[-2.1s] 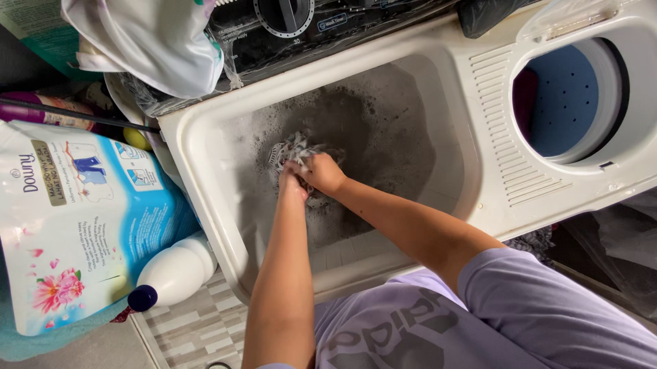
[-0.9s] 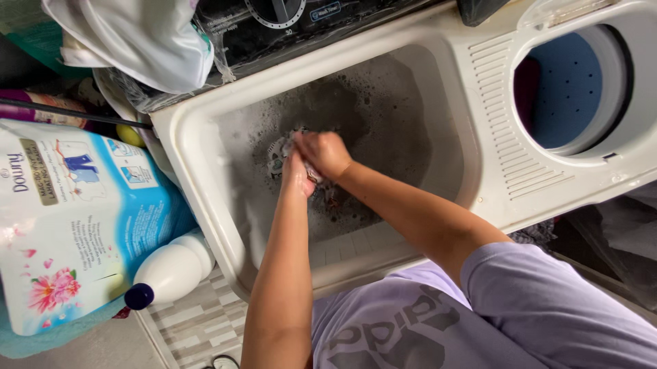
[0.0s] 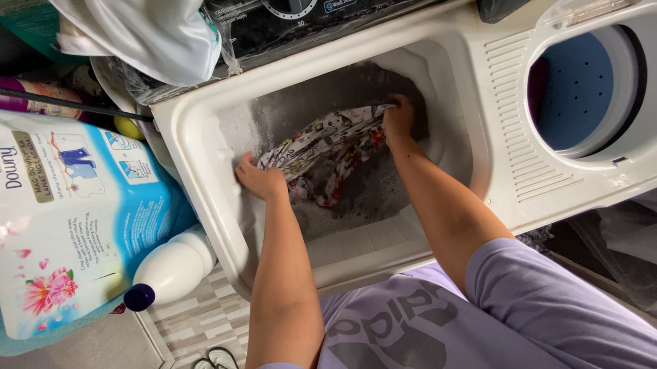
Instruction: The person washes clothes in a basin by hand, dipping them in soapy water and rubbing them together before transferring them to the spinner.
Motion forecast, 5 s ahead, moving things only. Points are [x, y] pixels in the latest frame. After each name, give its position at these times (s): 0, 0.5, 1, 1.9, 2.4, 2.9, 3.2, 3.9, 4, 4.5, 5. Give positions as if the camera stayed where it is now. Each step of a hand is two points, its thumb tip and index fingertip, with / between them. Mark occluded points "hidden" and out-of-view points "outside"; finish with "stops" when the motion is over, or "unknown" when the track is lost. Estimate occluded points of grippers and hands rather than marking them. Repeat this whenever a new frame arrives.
white garment with colorful print: [328, 146] [302, 149] [314, 149] [314, 156] [319, 158] [355, 162] [366, 161] [352, 199] [365, 226] [416, 184] [383, 228]
left hand: [267, 171]/[254, 159] [297, 146]/[306, 142] [283, 148]/[265, 147] [277, 174]/[271, 172] [285, 150]/[279, 151] [254, 216]/[251, 211] [256, 218]/[259, 215] [325, 238]/[313, 221] [334, 243]/[310, 219] [346, 192]/[322, 166] [396, 264]/[378, 223]
right hand: [382, 114]/[383, 110] [304, 157]/[301, 145] [343, 138]/[358, 106] [350, 115]/[343, 114] [366, 131]/[357, 136] [420, 93]/[417, 107] [597, 209]/[539, 190] [366, 225]/[366, 223] [353, 223]/[353, 222] [622, 311]/[583, 272] [392, 191]/[363, 219]

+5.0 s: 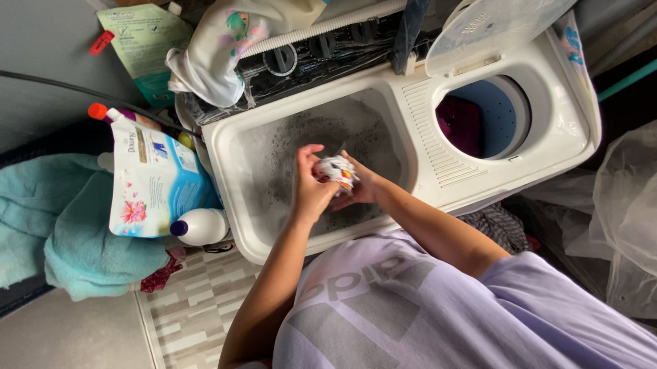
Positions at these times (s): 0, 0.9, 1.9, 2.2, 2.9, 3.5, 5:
white garment with colorful print: [335, 173] [314, 174] [319, 172] [314, 172] [306, 169] [331, 169] [481, 116]
left hand: [335, 182]/[319, 149] [292, 150]/[294, 140] [301, 155]/[314, 154] [300, 147]/[291, 131] [278, 154]/[281, 150] [311, 149]/[319, 146] [500, 77]/[502, 73]
right hand: [345, 158]/[329, 183] [332, 150]/[312, 163] [312, 171]/[318, 160] [322, 161]/[329, 136] [294, 165]/[306, 153] [320, 167]/[333, 155] [564, 113]/[594, 84]

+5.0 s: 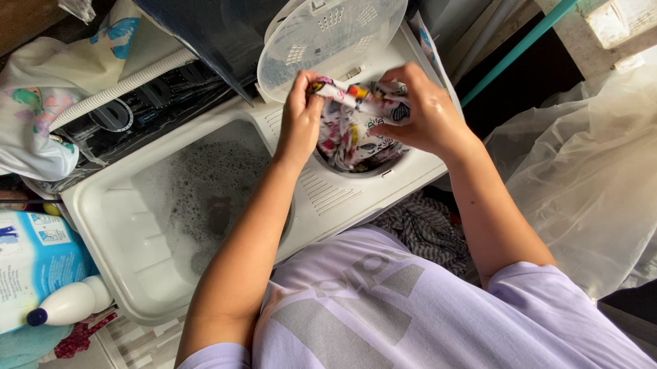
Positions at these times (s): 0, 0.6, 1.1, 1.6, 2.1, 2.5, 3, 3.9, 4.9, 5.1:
white garment with colorful print: [357, 121] [379, 99] [382, 86] [342, 121] stops
left hand: [322, 95]/[323, 91] [319, 76]/[323, 62] [336, 58]/[347, 40] [289, 156]/[289, 140] [213, 204]/[211, 196] [203, 214]/[199, 207] [200, 215]/[196, 211] [195, 204]/[168, 192] [202, 216]/[188, 207] [204, 215]/[190, 208]
right hand: [378, 124]/[398, 88] [455, 88]/[443, 62] [444, 65]/[450, 53] [388, 120]/[390, 97] [272, 211]/[272, 208] [279, 213]/[280, 210] [175, 205]/[175, 207] [273, 225]/[281, 222] [285, 222]/[289, 209] [275, 202]/[275, 199]

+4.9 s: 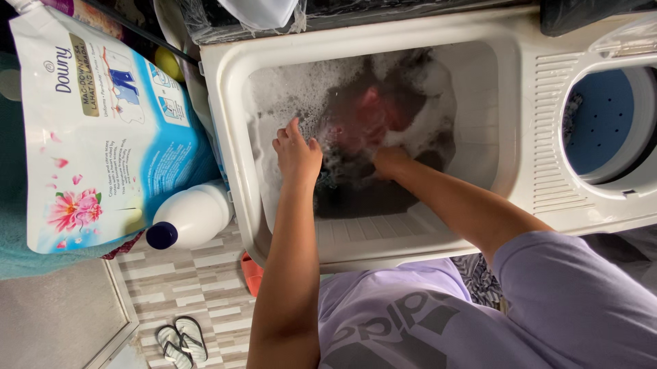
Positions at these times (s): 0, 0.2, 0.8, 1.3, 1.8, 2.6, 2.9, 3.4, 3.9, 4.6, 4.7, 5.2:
pink garment: [368, 118] [367, 121] [365, 161] [394, 118] [379, 113] [359, 137] [353, 137] [347, 139] [344, 140] [346, 135] stops
left hand: [311, 141]/[294, 120] [312, 142]/[296, 122] [323, 139]/[312, 120] [318, 116]/[318, 108] [292, 107]/[296, 98] [337, 119]/[335, 118] [326, 119]/[327, 123] [313, 131]/[303, 118] [312, 123]/[317, 122] [318, 127]/[315, 118] [313, 122]/[319, 114] [318, 128]/[320, 119]
right hand: [375, 182]/[381, 167] [373, 153]/[371, 148] [367, 151]/[362, 156] [447, 74]/[452, 82] [441, 76]/[447, 75] [350, 118]/[344, 126] [344, 115]/[343, 125] [367, 112]/[358, 109] [358, 130]/[351, 123] [356, 127]/[354, 123] [358, 126]/[353, 115] [362, 111]/[349, 109]

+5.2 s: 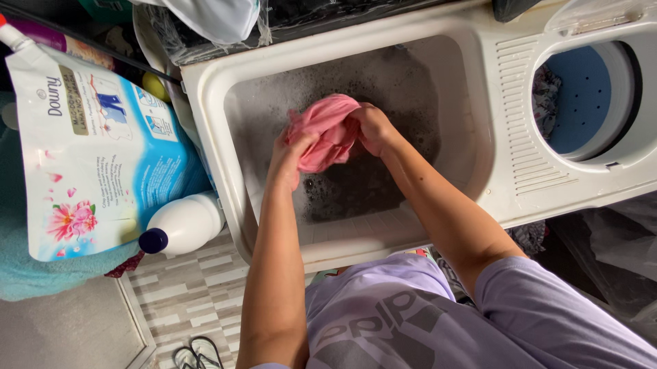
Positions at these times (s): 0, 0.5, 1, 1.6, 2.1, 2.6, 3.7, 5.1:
pink garment: [325, 131] [326, 132] [330, 129] [332, 133] [321, 136] [322, 133] [323, 138] [371, 159]
left hand: [306, 134]/[309, 126] [309, 137]/[306, 125] [324, 142]/[314, 126] [328, 142]/[320, 132] [297, 125]/[309, 117] [311, 137]/[314, 127] [300, 136]/[293, 120] [322, 135]/[339, 131]
right hand: [345, 113]/[333, 113] [342, 114]/[331, 118] [350, 108]/[337, 110] [348, 108]/[339, 114] [327, 125]/[324, 118] [336, 119]/[332, 115] [334, 119]/[333, 125] [411, 144]/[404, 155]

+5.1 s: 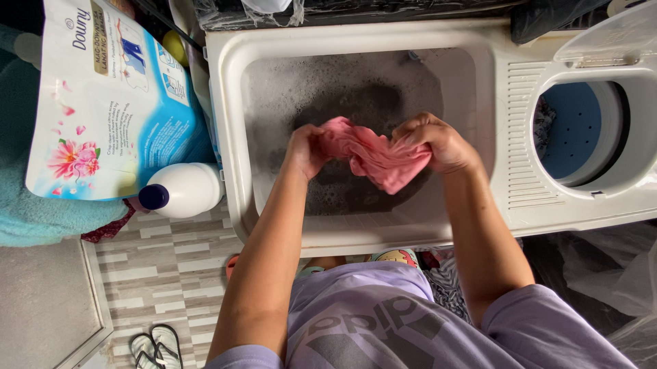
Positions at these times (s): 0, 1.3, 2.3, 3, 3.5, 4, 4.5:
pink garment: [372, 154] [344, 138] [337, 134] [343, 137] [337, 140] stops
left hand: [324, 125]/[341, 124] [325, 138]/[313, 126] [316, 120]/[321, 115] [325, 127]/[322, 127] [318, 127]/[321, 128] [318, 125]/[322, 120] [325, 128]/[338, 123]
right hand: [414, 142]/[406, 152] [361, 107]/[365, 108] [350, 139]/[353, 123] [357, 118]/[348, 116] [342, 139]/[339, 125] [352, 116]/[340, 112] [366, 97]/[359, 100]

